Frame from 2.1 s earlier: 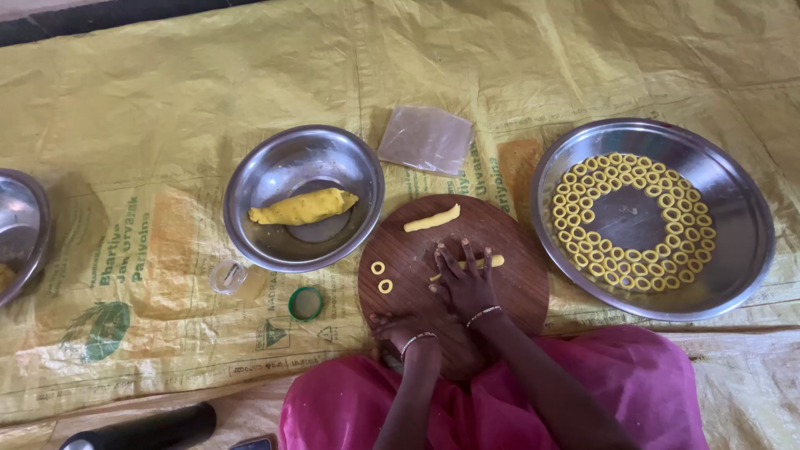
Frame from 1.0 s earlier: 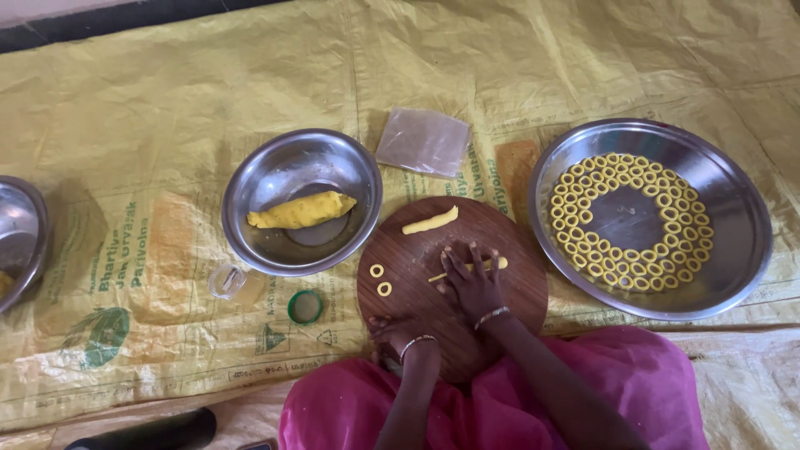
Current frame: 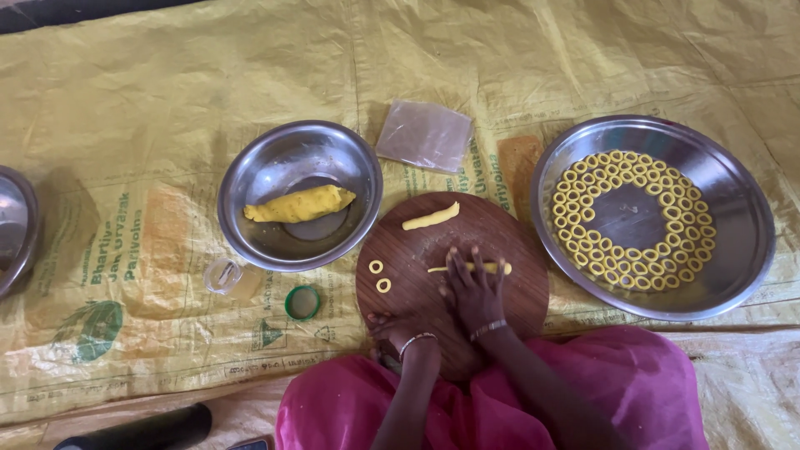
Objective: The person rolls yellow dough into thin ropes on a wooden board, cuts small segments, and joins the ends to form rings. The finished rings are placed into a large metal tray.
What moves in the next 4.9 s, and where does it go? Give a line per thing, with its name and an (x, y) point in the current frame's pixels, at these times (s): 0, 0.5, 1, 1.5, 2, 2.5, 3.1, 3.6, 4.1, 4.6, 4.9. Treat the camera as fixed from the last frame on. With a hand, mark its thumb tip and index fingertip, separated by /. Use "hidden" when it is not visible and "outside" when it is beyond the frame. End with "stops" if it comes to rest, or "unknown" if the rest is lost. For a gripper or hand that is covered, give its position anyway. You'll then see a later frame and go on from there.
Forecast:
right hand: (442, 287)/(450, 255) (441, 306)/(450, 271) (444, 317)/(451, 281) (448, 312)/(455, 276) (447, 293)/(452, 260) (465, 270)/(461, 239) (446, 300)/(450, 265) (440, 299)/(442, 265) (450, 283)/(455, 251) (454, 285)/(459, 255) (458, 298)/(463, 266)

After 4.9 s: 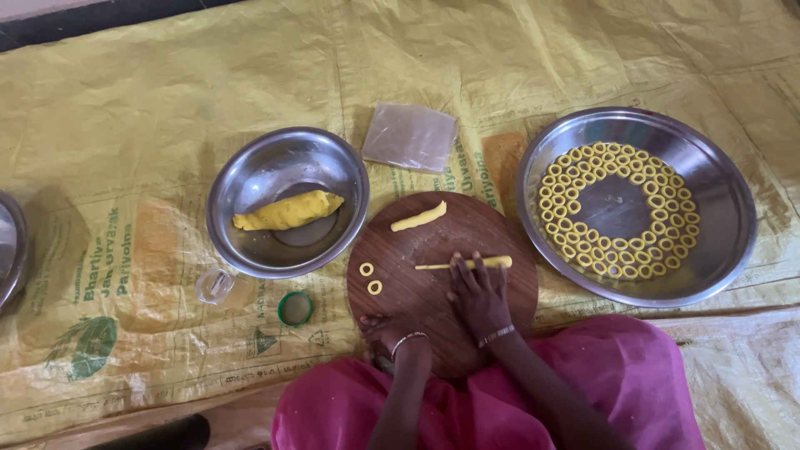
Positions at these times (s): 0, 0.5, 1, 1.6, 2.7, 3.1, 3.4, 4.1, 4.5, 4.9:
left hand: (404, 332)/(377, 311) (403, 330)/(374, 312) (405, 328)/(374, 312) (406, 337)/(379, 315) (405, 332)/(379, 310) (402, 333)/(375, 313) (402, 341)/(381, 320) (429, 255)/(431, 247) (441, 271)/(437, 272) (431, 274)/(436, 279)
right hand: (448, 293)/(452, 261) (449, 285)/(454, 254) (446, 271)/(452, 240) (447, 276)/(453, 245) (451, 291)/(462, 256) (465, 281)/(460, 253) (473, 277)/(459, 245) (477, 298)/(465, 283) (453, 292)/(453, 269) (451, 284)/(446, 274)

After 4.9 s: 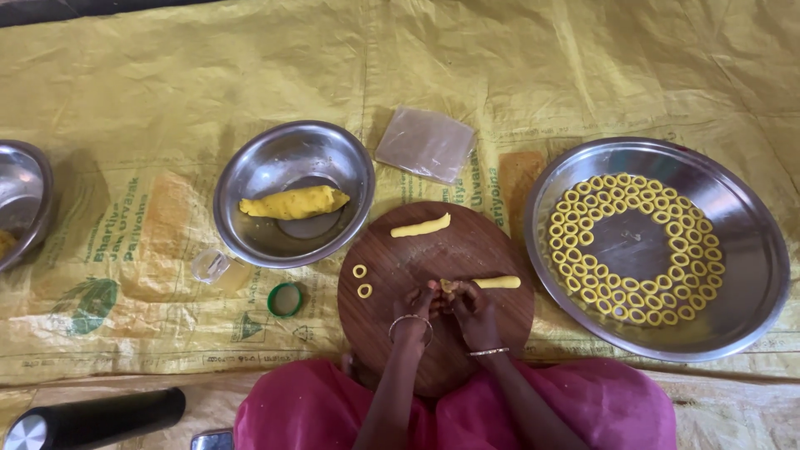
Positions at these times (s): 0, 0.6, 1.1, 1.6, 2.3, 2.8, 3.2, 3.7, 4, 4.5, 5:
tapered yellow dough rope: (480, 284) (480, 283) (489, 283) (485, 283) (475, 284) (480, 284) (464, 284) (461, 282) (460, 269) (459, 273) (461, 286)
left hand: (433, 284)/(439, 289) (438, 278)/(437, 278) (440, 283)/(438, 284) (435, 281)/(437, 277) (431, 281)/(430, 276) (429, 286)/(428, 280) (424, 291)/(425, 280) (415, 294)/(415, 289) (405, 294)/(407, 284) (402, 289)/(404, 278) (405, 286)/(406, 278)
right hand: (452, 297)/(448, 287) (463, 299)/(460, 293) (460, 291)/(457, 280) (455, 291)/(449, 285) (433, 321)/(425, 307) (452, 311)/(445, 291) (478, 294)/(473, 275) (447, 310)/(447, 275) (436, 289)/(438, 255) (431, 297)/(434, 262) (450, 319)/(448, 286)

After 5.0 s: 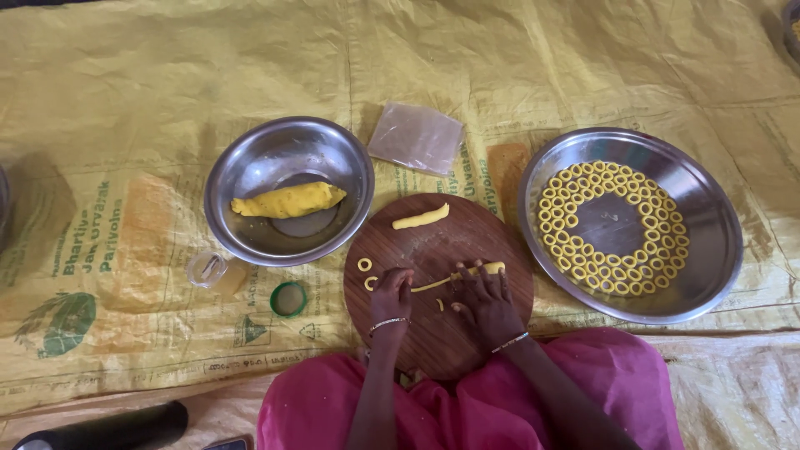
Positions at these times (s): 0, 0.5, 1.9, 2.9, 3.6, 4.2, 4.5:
right hand: (453, 308)/(450, 276) (451, 312)/(453, 275) (453, 307)/(456, 271) (453, 303)/(459, 265) (457, 297)/(462, 262) (458, 287)/(463, 254) (486, 268)/(477, 245)

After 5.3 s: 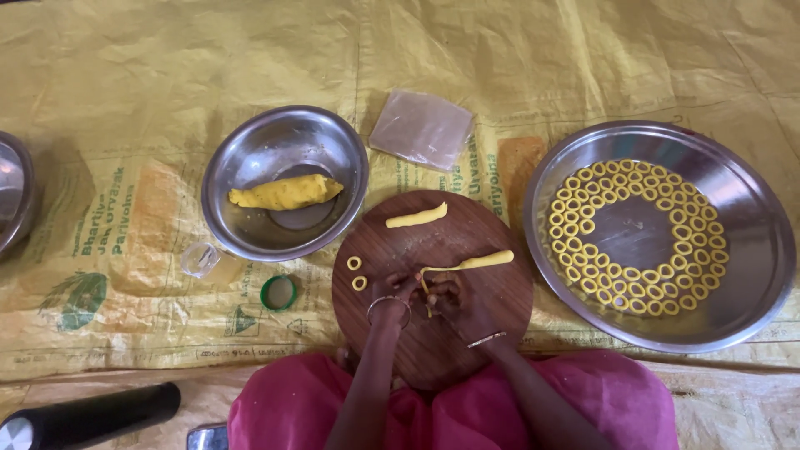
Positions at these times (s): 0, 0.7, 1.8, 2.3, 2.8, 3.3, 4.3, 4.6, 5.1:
small yellow dough ring: hidden hidden (429, 283) (423, 278) (417, 273) (411, 268) (419, 269) (425, 268) (429, 267)
left hand: (420, 276)/(417, 277) (412, 263)/(419, 273) (426, 273)/(426, 271) (420, 278)/(414, 263) (413, 281)/(413, 267) (405, 263)/(403, 257) (416, 259)/(416, 254) (421, 263)/(420, 257) (425, 267)/(422, 259)
right hand: (432, 299)/(435, 282) (433, 287)/(428, 277) (439, 280)/(438, 269) (442, 278)/(434, 262) (437, 287)/(430, 272) (427, 284)/(425, 273) (435, 271)/(431, 259) stops

